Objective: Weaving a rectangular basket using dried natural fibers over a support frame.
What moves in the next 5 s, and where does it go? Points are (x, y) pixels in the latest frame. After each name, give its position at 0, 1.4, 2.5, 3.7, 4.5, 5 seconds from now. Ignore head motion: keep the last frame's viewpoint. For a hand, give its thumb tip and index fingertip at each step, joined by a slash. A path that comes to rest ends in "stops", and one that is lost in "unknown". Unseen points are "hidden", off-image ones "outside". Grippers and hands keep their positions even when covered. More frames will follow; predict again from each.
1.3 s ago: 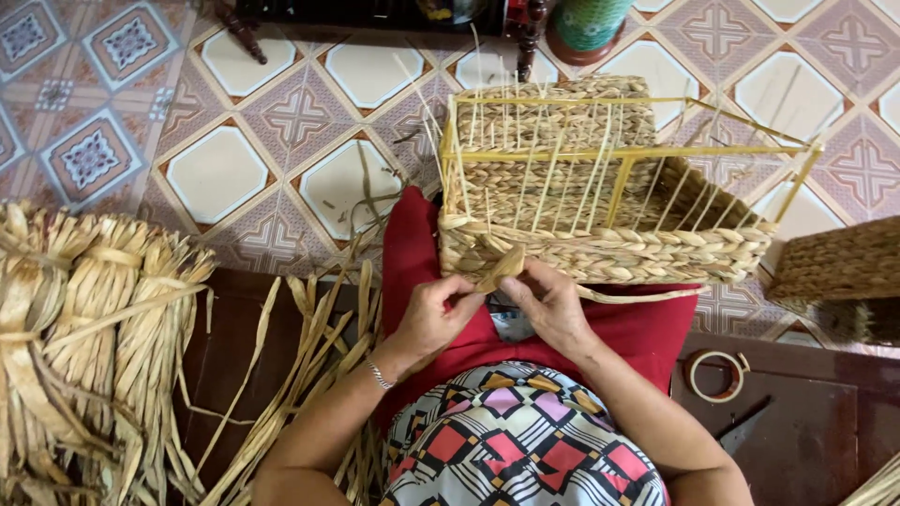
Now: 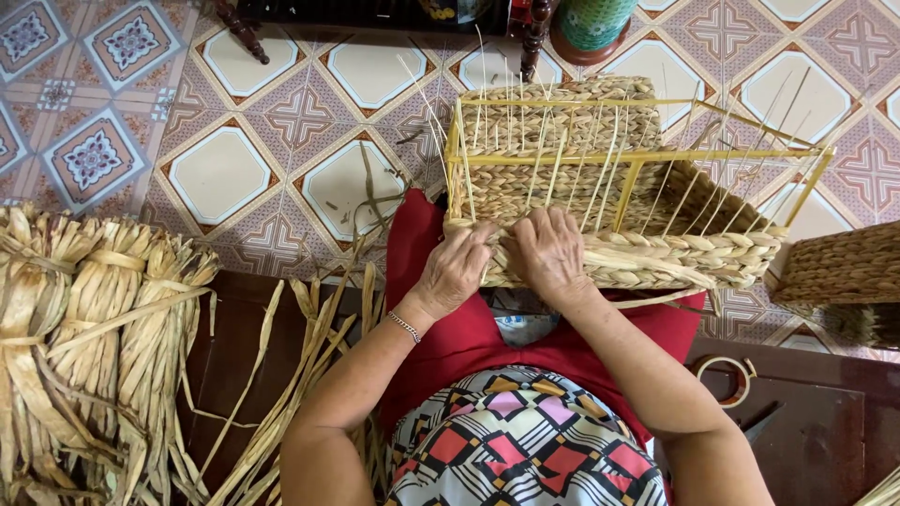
long dried fiber strand: (640, 299) (640, 299) (581, 290) (589, 275) (711, 262) (709, 270)
brown-tipped dried fiber strand: (605, 259) (669, 226) hidden (557, 211) (525, 179) (517, 166)
left hand: (491, 251)/(486, 248) (513, 260)/(525, 223) (518, 219)/(517, 220) (523, 230)/(517, 224) (521, 220)/(513, 209) (536, 241)/(540, 221)
right hand: (510, 238)/(523, 230) (555, 235)/(555, 232) (547, 252)/(566, 247) (610, 184)/(561, 184) (567, 244)/(590, 238) (566, 242)/(591, 240)

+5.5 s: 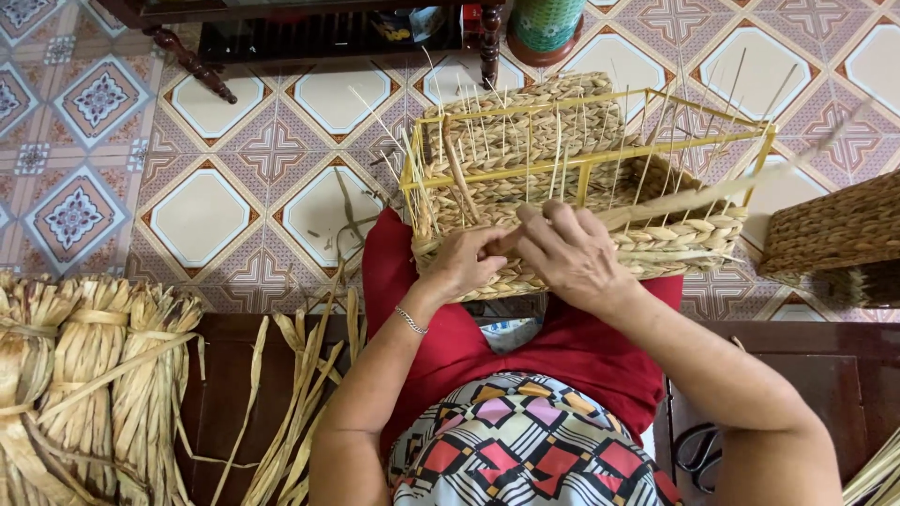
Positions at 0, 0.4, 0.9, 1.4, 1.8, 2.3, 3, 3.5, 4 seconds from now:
long dried fiber strand: (675, 202) (584, 308) (581, 312) (662, 270) (687, 230) (658, 225) (667, 282) (745, 288) (586, 342)
left hand: (501, 264)/(503, 245) (509, 243)/(507, 229) (502, 230)/(499, 229) (506, 232)/(522, 221) (530, 270)/(524, 246) (517, 254)/(512, 251) (526, 223)/(523, 208) (531, 241)/(541, 235) (549, 260)/(533, 250)
right hand: (524, 238)/(517, 229) (550, 230)/(570, 222) (534, 246)/(556, 241) (563, 269)/(570, 256) (554, 231)/(560, 222) (542, 248)/(555, 225) (559, 248)/(576, 236) (584, 259)/(595, 251) (576, 231)/(581, 228)

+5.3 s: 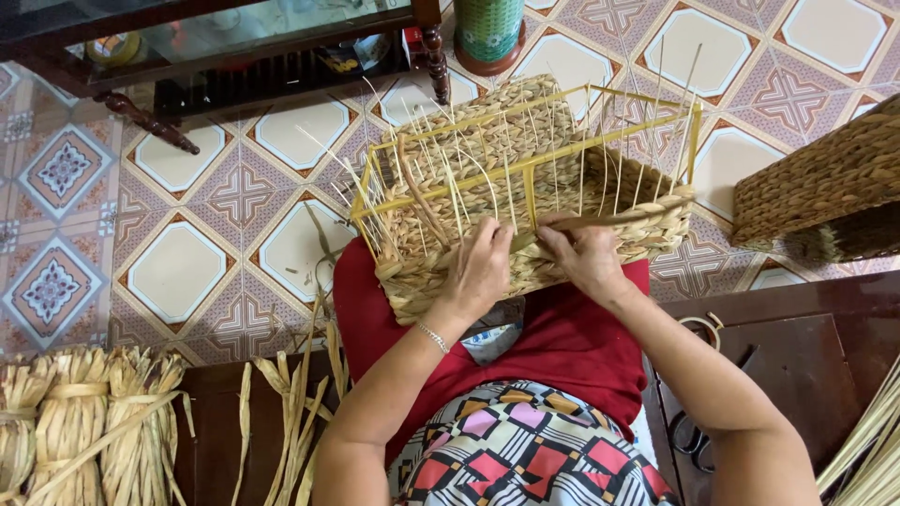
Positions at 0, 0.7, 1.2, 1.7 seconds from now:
long dried fiber strand: (612, 218) (529, 160) (542, 150) (551, 142)
right hand: (543, 234)/(541, 226) (512, 246)/(516, 232) (515, 243)/(519, 241) (526, 251)/(526, 245)

